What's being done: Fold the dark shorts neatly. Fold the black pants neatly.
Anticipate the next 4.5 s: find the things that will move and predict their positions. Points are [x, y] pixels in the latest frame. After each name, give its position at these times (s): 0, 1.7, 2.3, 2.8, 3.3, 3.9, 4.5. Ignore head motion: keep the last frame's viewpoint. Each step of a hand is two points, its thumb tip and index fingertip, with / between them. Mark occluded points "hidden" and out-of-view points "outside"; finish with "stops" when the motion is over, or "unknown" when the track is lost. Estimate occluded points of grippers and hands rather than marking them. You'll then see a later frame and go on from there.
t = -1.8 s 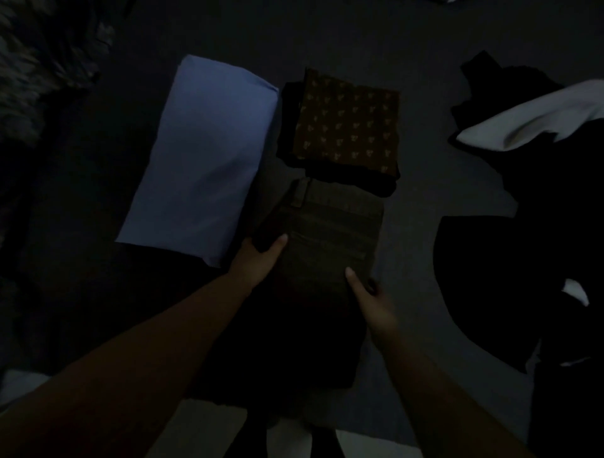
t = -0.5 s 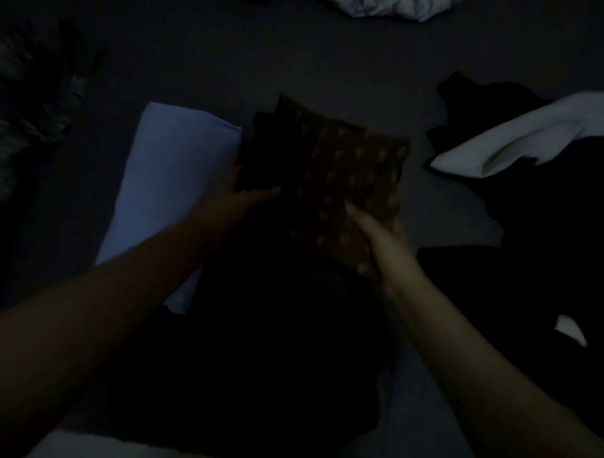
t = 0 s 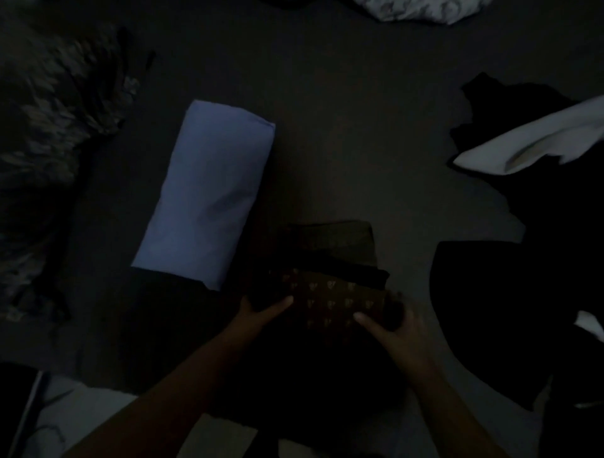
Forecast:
folded brown patterned clothes bundle: [326, 316] [333, 176] stops
black pants: [580, 204] [580, 204] outside [571, 312] [479, 357] outside outside
right hand: [349, 314]/[374, 297] outside outside [517, 400]/[509, 386] [529, 440]/[479, 434] outside outside

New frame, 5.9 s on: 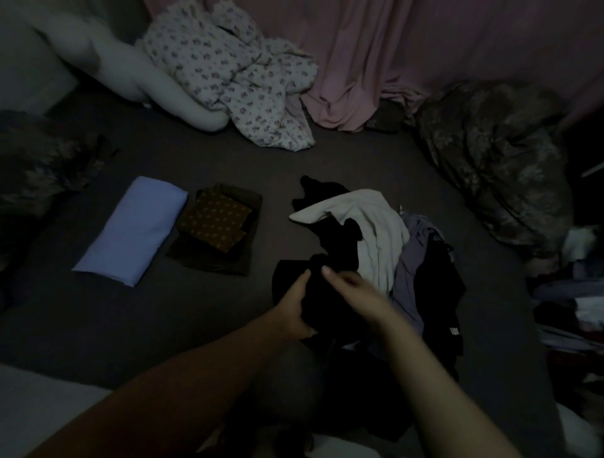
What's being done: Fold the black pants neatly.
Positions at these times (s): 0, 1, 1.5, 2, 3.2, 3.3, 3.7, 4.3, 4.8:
black pants: [328, 307] [334, 283] [362, 267] [356, 275] [346, 286] [348, 285] [349, 279] [344, 286] [332, 286]
left hand: [320, 271]/[339, 288] [339, 331]/[344, 336] [356, 224]/[369, 229] [399, 186]/[414, 184] [309, 218]/[320, 214] [312, 225]/[318, 220] [316, 201]/[319, 202] [260, 220]/[260, 226] [271, 223]/[272, 223]
right hand: [319, 266]/[326, 277] [353, 258]/[358, 261] [399, 245]/[385, 249] [374, 243]/[374, 224] [400, 289]/[406, 287] [411, 285]/[419, 284] [428, 273]/[437, 282] [450, 276]/[442, 273] [412, 271]/[404, 266]

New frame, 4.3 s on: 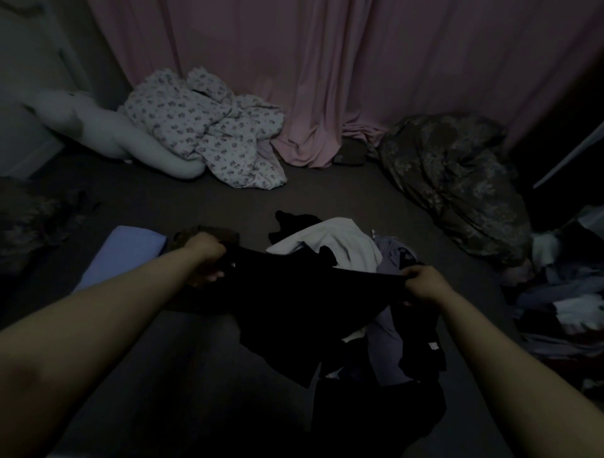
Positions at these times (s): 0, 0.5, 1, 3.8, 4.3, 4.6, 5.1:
black pants: [307, 307] [298, 309] [307, 221] hidden [278, 321] [277, 320] [279, 287]
left hand: [223, 252]/[224, 258] [235, 254]/[235, 254] [242, 124]/[243, 117] unknown
right hand: [405, 287]/[398, 285] [375, 287]/[367, 283] [411, 152]/[412, 144] unknown

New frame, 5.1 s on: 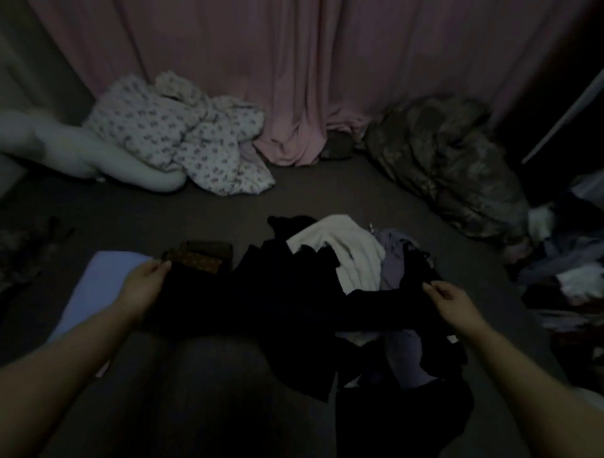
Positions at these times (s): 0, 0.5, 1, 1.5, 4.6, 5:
black pants: [288, 302] [319, 291] [305, 312] [321, 230] [273, 415] [235, 400]
left hand: [169, 265]/[175, 274] [147, 174]/[160, 170] [152, 233]/[140, 227] [126, 122]/[138, 118] [178, 457]/outside [210, 373]/[233, 390]
right hand: [423, 288]/[422, 296] [514, 191]/[485, 193] [466, 252]/[476, 246] [523, 148]/[517, 139] [351, 436]/[363, 439] [197, 439]/[203, 421]

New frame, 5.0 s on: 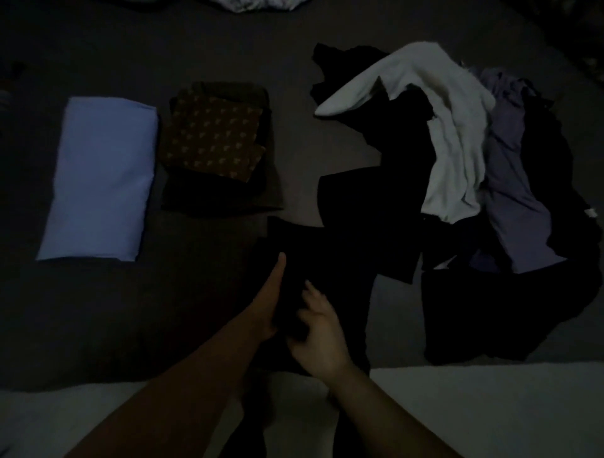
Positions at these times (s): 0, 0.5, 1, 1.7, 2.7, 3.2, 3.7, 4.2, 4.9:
black pants: [321, 288] [307, 298] [302, 295] [299, 304] [311, 252] [309, 315] [306, 317] [259, 181] [234, 141]
left hand: [284, 257]/[314, 276] [273, 282]/[276, 271] [268, 326]/[233, 299] [256, 278]/[238, 276] [249, 236]/[251, 245] [262, 307]/[249, 301] [273, 302]/[257, 297] [207, 209]/[213, 208] [225, 163]/[205, 128]
right hand: [284, 331]/[282, 310] [333, 321]/[346, 313] [308, 353]/[336, 329] [334, 295]/[334, 299] [371, 249]/[365, 251] [347, 313]/[350, 320] [329, 301]/[345, 299] [261, 113]/[266, 100] [230, 156]/[228, 129]

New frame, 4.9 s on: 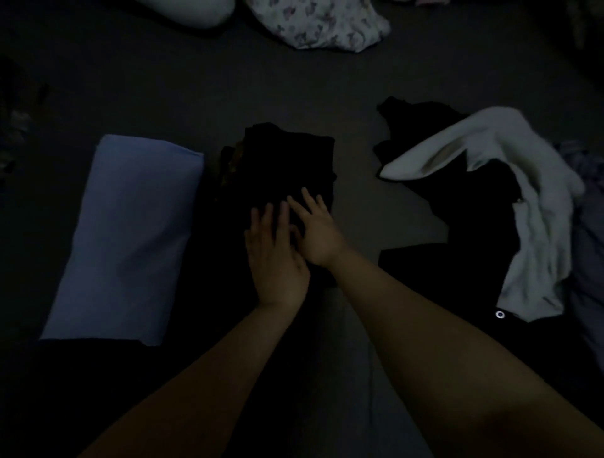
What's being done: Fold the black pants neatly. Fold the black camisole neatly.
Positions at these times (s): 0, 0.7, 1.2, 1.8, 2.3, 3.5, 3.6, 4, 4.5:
black pants: [283, 194] [269, 198] stops
lavender garment: [589, 231] [589, 231] outside [547, 330] [473, 349] outside stops
black camisole: outside outside outside outside [475, 311] [544, 325] [533, 339] [566, 351] [598, 345]
left hand: [291, 245]/[274, 202] [419, 343]/[427, 303] [465, 380]/[448, 368] [442, 361]/[438, 351] [368, 383]/[360, 370] unknown
right hand: [291, 228]/[291, 194] [578, 364]/[587, 367] [577, 360]/[584, 360] [435, 402]/[425, 394] [456, 403]/[450, 392] outside outside outside unknown

